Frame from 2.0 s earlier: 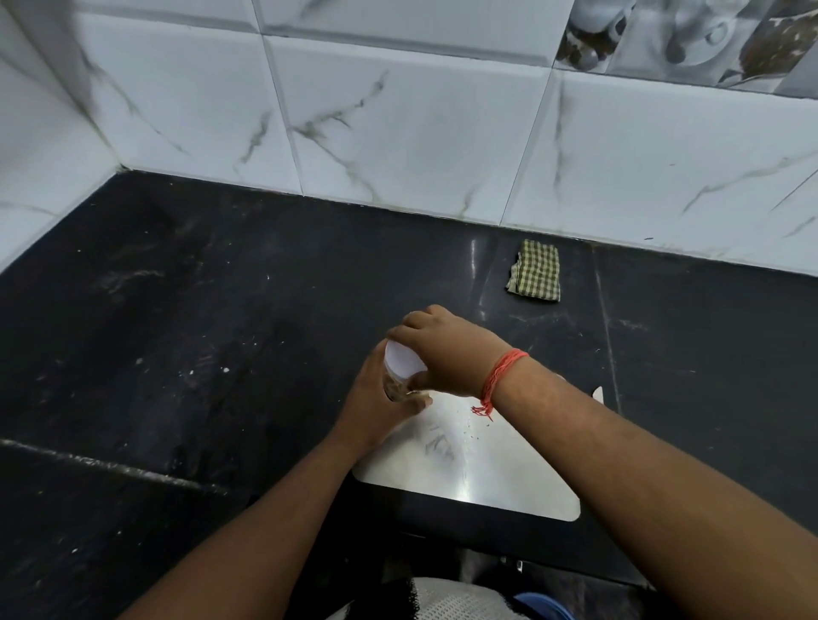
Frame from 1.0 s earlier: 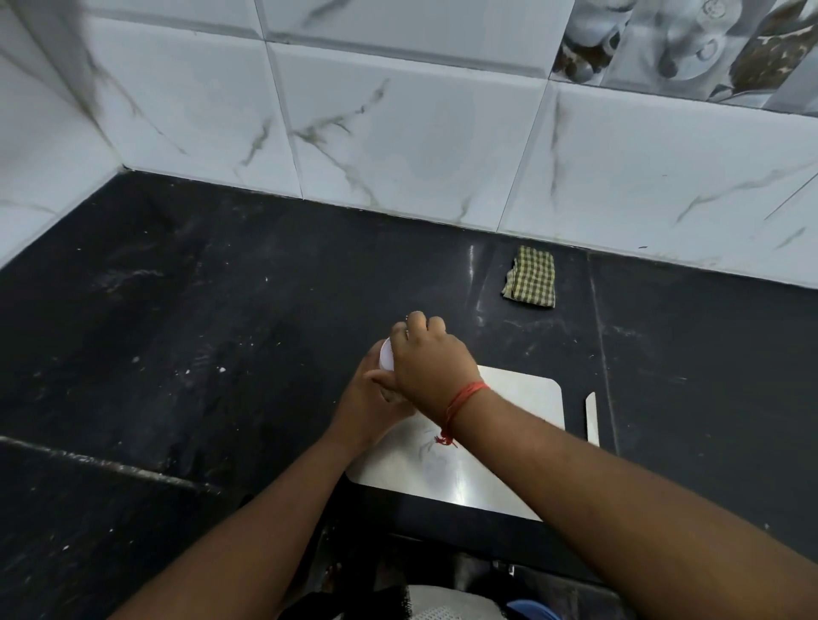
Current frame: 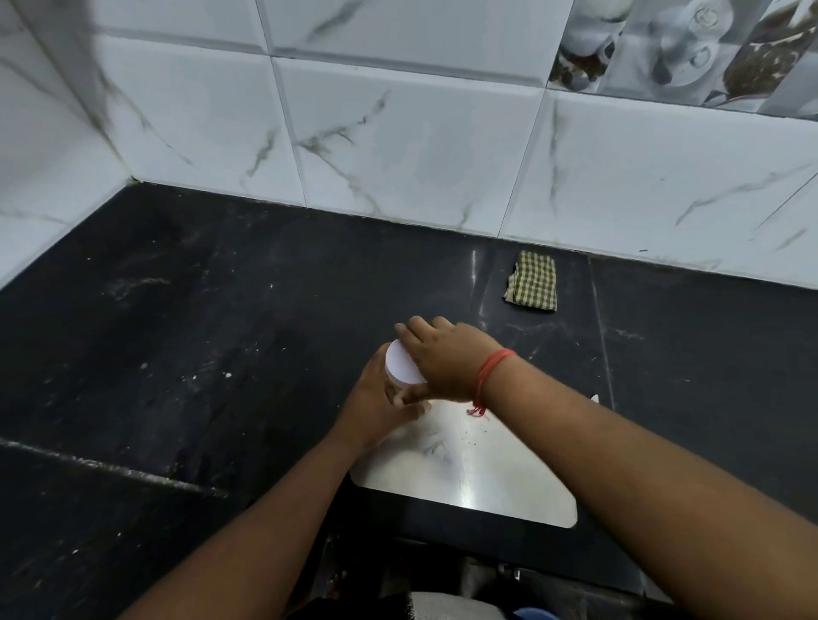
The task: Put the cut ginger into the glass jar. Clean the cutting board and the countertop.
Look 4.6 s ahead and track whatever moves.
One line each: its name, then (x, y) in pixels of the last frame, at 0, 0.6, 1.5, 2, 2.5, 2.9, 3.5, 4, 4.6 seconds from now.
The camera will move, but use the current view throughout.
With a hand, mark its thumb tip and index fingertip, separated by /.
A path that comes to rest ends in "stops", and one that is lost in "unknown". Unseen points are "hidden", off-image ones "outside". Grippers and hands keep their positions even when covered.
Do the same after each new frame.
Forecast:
glass jar of cut ginger: (397, 390) (398, 391) (395, 394) (398, 393) (410, 383) (421, 317) (421, 272) stops
white jar lid: (405, 363) (402, 361) (404, 366) (406, 360) (416, 350) (426, 289) (425, 246) stops
left hand: (429, 401)/(404, 341) (431, 398)/(414, 345) (428, 400)/(403, 343) (433, 398)/(407, 342) (421, 400)/(403, 342) (427, 337)/(408, 282) (426, 288)/(417, 246) (413, 312)/(387, 270) (424, 386)/(414, 342)
right hand: (394, 388)/(399, 320) (382, 382)/(401, 322) (392, 388)/(393, 336) (382, 378)/(409, 327) (415, 389)/(430, 340) (425, 324)/(438, 286) (424, 271)/(437, 243) (442, 300)/(467, 273) (457, 385)/(472, 351)

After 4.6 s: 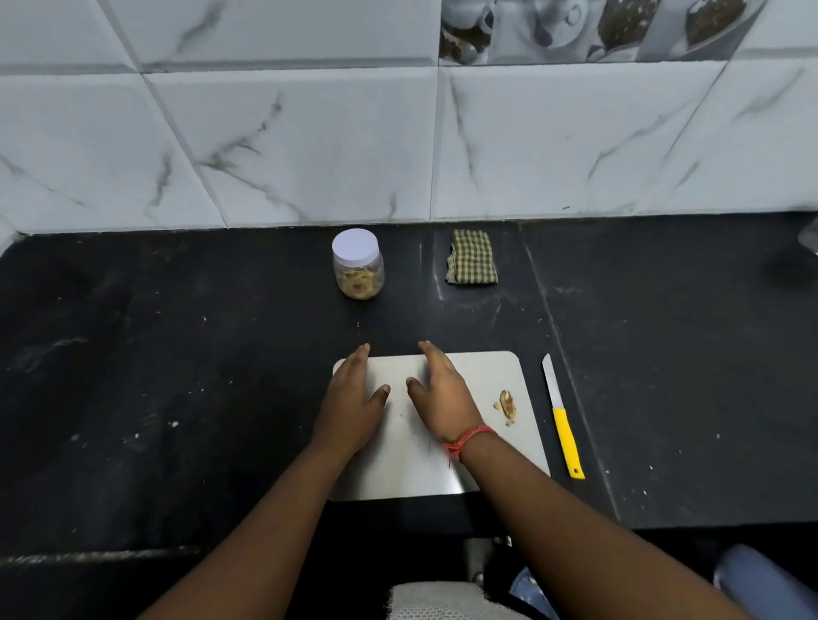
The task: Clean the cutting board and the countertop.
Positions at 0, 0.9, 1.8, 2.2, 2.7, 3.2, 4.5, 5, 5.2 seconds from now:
steel cutting board: (428, 437) (430, 414) (429, 414) (429, 416) (441, 421) (498, 457) outside outside (492, 619)
yellow-handled knife: (560, 413) (555, 408) (545, 392) (546, 393) (565, 409) (659, 505) outside outside outside
ginger peel scraps: (506, 407) (506, 407) (510, 407) (510, 406) (526, 414) (609, 463) outside outside outside
left hand: (383, 386)/(364, 344) (358, 414)/(342, 397) (335, 406)/(340, 392) (341, 399)/(344, 386) (354, 396)/(362, 390) (420, 425)/(429, 419) outside (474, 603)/(483, 595) (471, 597)/(482, 587)
right hand: (413, 378)/(422, 341) (558, 438)/(568, 423) (557, 416)/(555, 410) (556, 417)/(556, 409) (573, 433)/(567, 425) (680, 541)/(675, 521) outside outside outside

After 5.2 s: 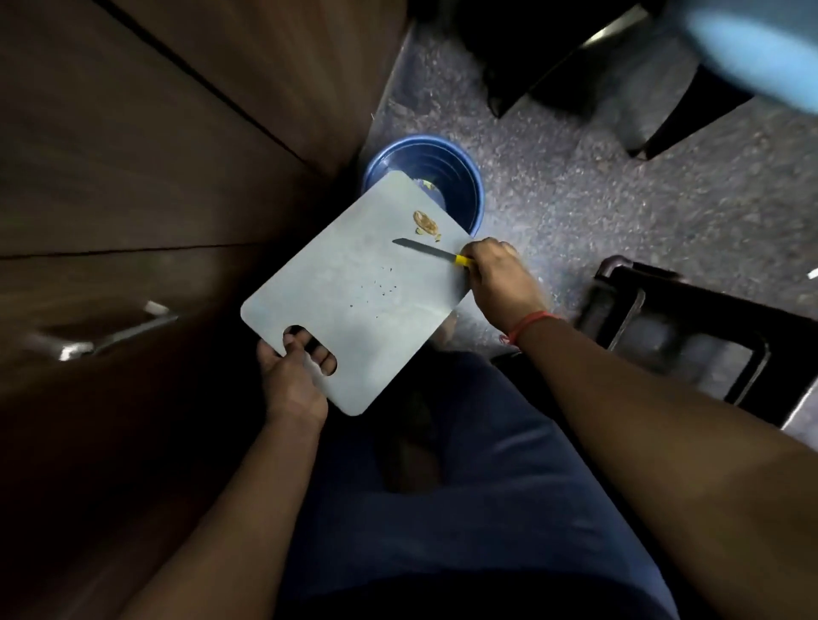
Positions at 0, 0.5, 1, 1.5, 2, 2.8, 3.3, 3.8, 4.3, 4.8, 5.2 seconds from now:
steel cutting board: (362, 291) (368, 267) (371, 261) (374, 268) (388, 296) (18, 264) outside outside outside outside outside
yellow-handled knife: (455, 258) (436, 236) (446, 236) (498, 220) (584, 198) (419, 62) hidden outside hidden hidden hidden
left hand: (294, 337)/(290, 317) (326, 309)/(311, 293) (330, 296)/(309, 273) (312, 310)/(299, 278) (233, 330)/(227, 302) unknown
right hand: (478, 271)/(467, 260) (456, 250)/(449, 240) (466, 247)/(458, 241) (512, 233)/(507, 229) (597, 221)/(593, 212) (460, 123)/(446, 115) unknown

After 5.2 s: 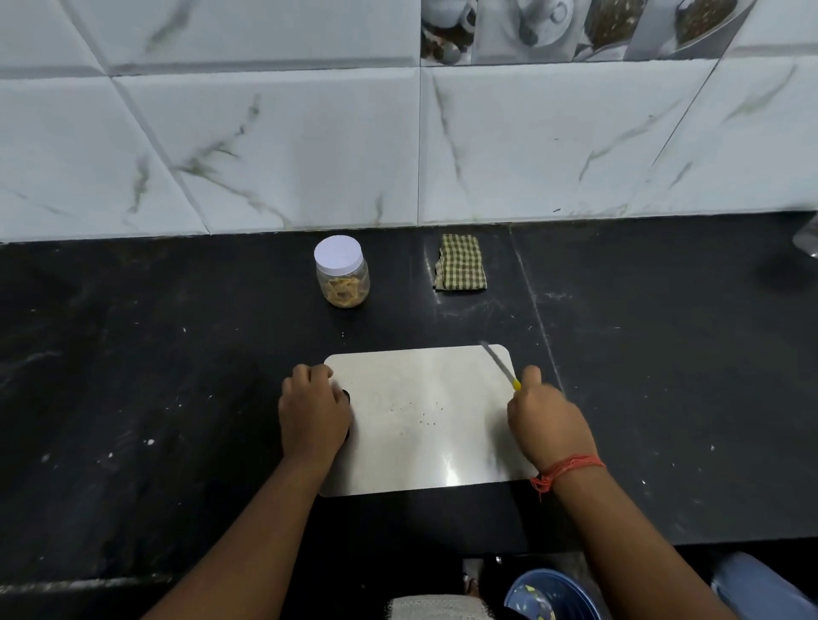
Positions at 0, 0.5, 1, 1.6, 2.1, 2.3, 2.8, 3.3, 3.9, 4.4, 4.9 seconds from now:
yellow-handled knife: (514, 381) (420, 299) (397, 279) (397, 298) stops
green checkered cloth: (460, 263) (460, 263) (460, 263) (457, 247) (449, 283) (448, 284) (428, 314) (392, 408) (386, 409) (411, 360) (379, 382)
left hand: (334, 392)/(328, 382) (360, 340)/(326, 312) (358, 328)/(328, 306) (354, 335)/(327, 314) (353, 367)/(326, 339) (354, 376)/(326, 345) (328, 409)/(302, 376) (347, 428)/(341, 394) (321, 404)/(314, 368) (391, 365)/(397, 368) (351, 342)/(387, 360)
right hand: (533, 397)/(531, 396) (427, 316)/(433, 308) (396, 297)/(406, 293) (449, 272)/(458, 255) (452, 305)/(464, 295) (448, 313)/(453, 291) (449, 316)/(437, 307) (428, 393)/(420, 403) (394, 369)/(381, 372) (406, 292)/(396, 301) (401, 390)/(392, 386)

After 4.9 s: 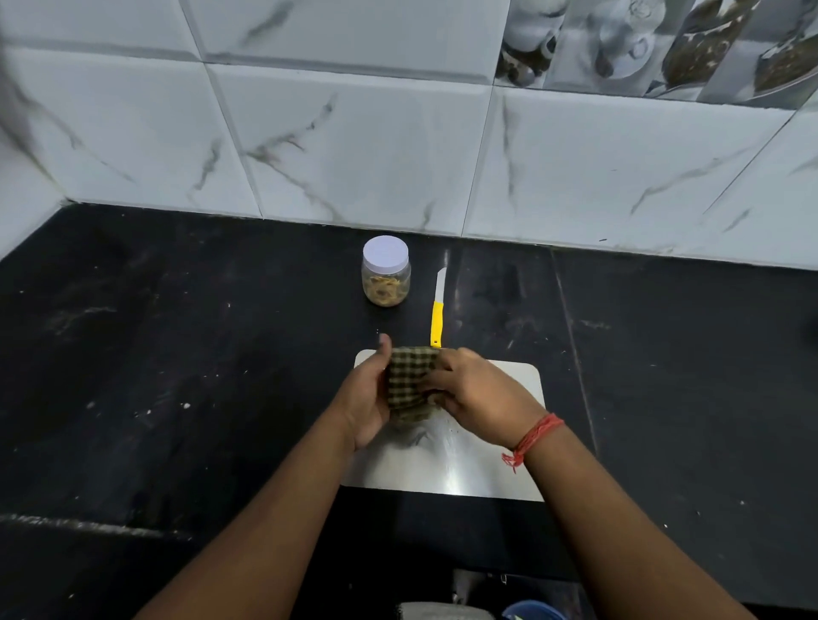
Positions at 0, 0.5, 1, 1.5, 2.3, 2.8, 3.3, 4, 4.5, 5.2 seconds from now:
green checkered cloth: (413, 381) (425, 418) (397, 405) (390, 388) (371, 368) (428, 378) (406, 400) (343, 458) (374, 438) (419, 423)
left hand: (392, 339)/(424, 361) (396, 379)/(397, 369) (367, 411)/(362, 381) (381, 409)/(360, 382) (379, 411)/(357, 377) (379, 412)/(362, 381) (373, 407)/(358, 378) (347, 408)/(332, 376) (348, 409)/(332, 376) (376, 422)/(363, 383)
right hand: (435, 392)/(425, 387) (429, 398)/(443, 399) (401, 424)/(401, 385) (394, 407)/(404, 371) (382, 383)/(390, 349) (433, 396)/(450, 365) (419, 421)/(424, 382) (357, 473)/(359, 427) (387, 462)/(399, 421) (431, 449)/(440, 407)

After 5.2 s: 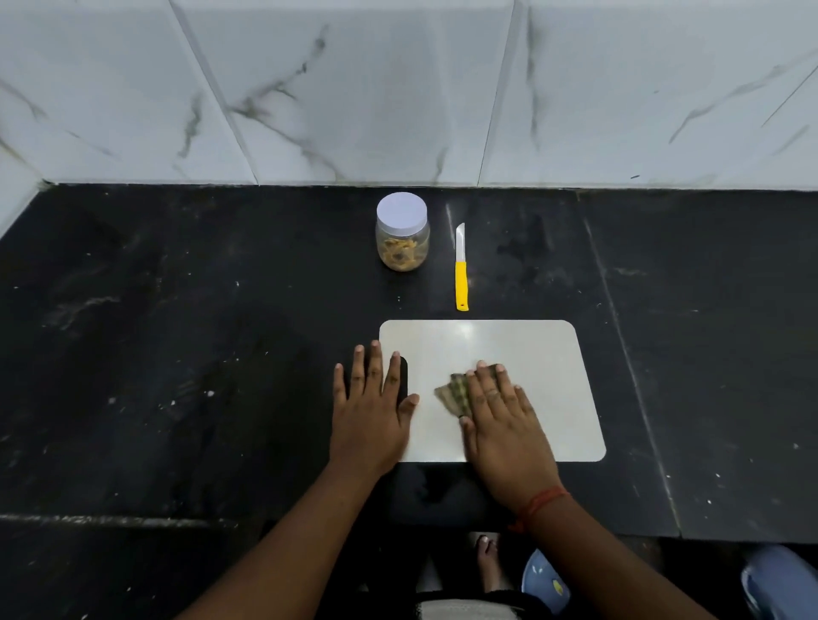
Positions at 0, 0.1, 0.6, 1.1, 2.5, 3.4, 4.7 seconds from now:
green checkered cloth: (456, 394) (460, 391) (513, 378) (493, 380) (479, 346) (509, 338) (377, 339)
left hand: (409, 395)/(391, 355) (412, 394)/(394, 355) (408, 393)/(393, 356) (445, 391)/(430, 348) (453, 389)/(433, 347) (451, 392)/(431, 348) (398, 378)/(371, 348)
right hand: (470, 418)/(476, 374) (469, 416)/(478, 373) (525, 401)/(534, 363) (507, 402)/(513, 362) (492, 365)/(501, 331) (520, 354)/(524, 317) (392, 354)/(386, 320)

